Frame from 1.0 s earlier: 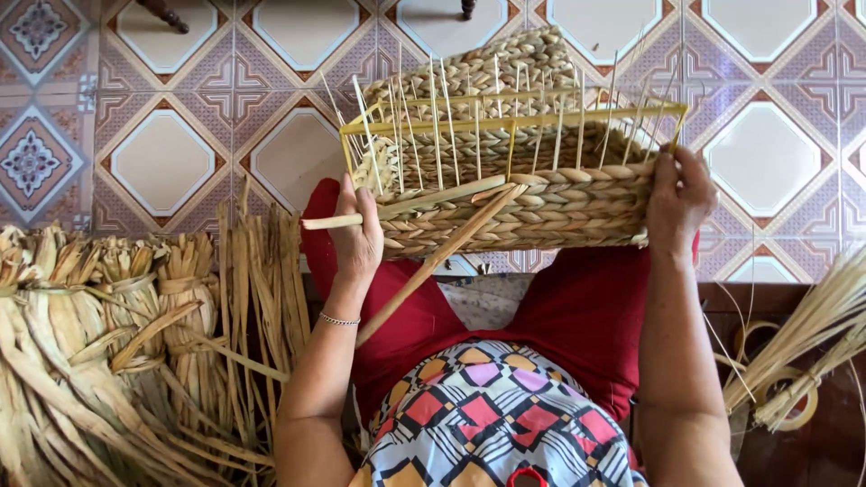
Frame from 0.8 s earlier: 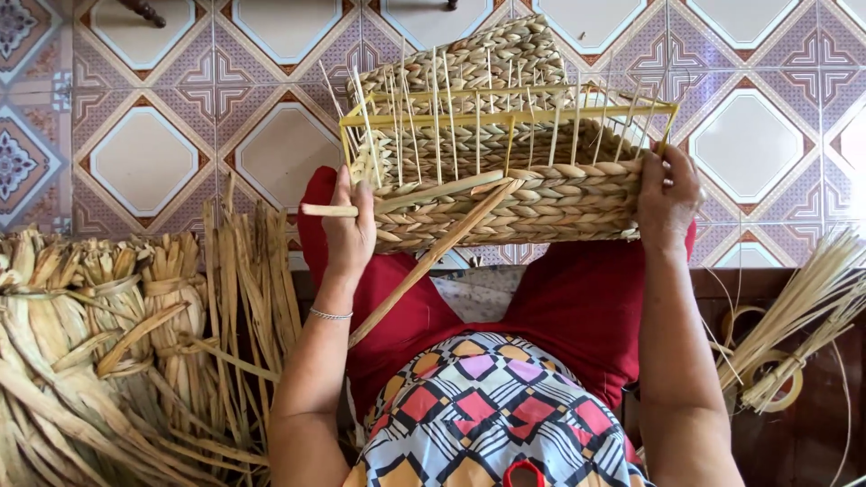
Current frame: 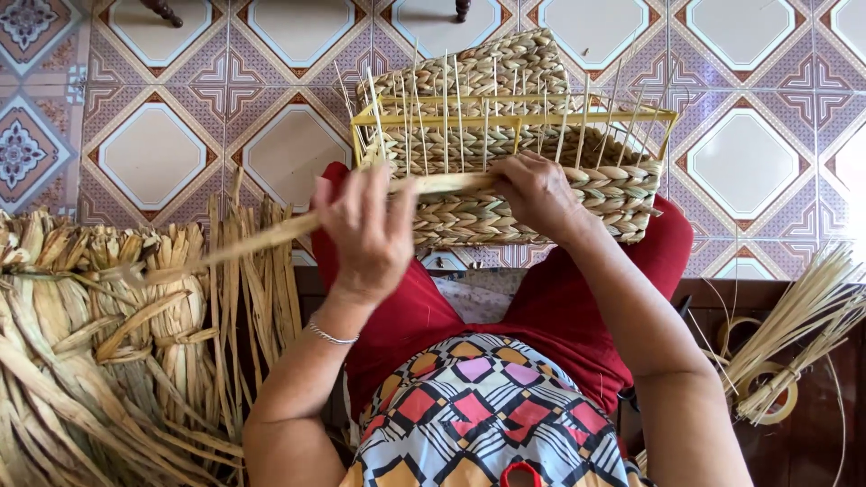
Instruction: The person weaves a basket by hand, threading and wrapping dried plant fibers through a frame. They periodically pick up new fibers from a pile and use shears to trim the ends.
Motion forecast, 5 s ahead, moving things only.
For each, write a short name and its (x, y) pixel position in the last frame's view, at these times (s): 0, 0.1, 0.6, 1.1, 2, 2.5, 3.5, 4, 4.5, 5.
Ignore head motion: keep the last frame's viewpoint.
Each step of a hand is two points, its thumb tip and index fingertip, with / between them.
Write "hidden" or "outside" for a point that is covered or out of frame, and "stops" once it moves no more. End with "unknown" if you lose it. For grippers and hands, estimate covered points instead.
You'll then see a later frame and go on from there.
woven basket with yellow frame: (511, 173) (511, 173) (513, 175) (513, 171) (519, 170) (522, 170) (523, 171) (523, 173) (526, 173) (530, 170)
long dried fiber strand: (304, 225) (305, 170) (322, 68) (337, 220) (310, 295) (256, 385) (263, 373) (281, 87) (240, 133) (329, 224)
short dried fiber strand: (378, 207) (373, 209) (483, 193) (424, 269) (404, 133) (375, 192) (384, 202) (365, 219) (428, 203) (435, 220)
left hand: (413, 184)/(407, 178) (462, 213)/(464, 204) (479, 186)/(477, 192) (439, 200)/(438, 188) (476, 158)/(475, 147) (462, 196)/(464, 171) (433, 252)/(425, 227) (442, 185)/(443, 181) (450, 201)/(456, 205) (402, 201)/(413, 193)
right hand: (494, 186)/(494, 173) (499, 180)/(499, 168) (504, 176)/(503, 163) (485, 181)/(489, 181) (492, 175)/(490, 165) (479, 179)/(476, 175) (463, 165)/(466, 158) (469, 178)/(468, 172) (463, 170)/(464, 165) (463, 166)/(470, 158)

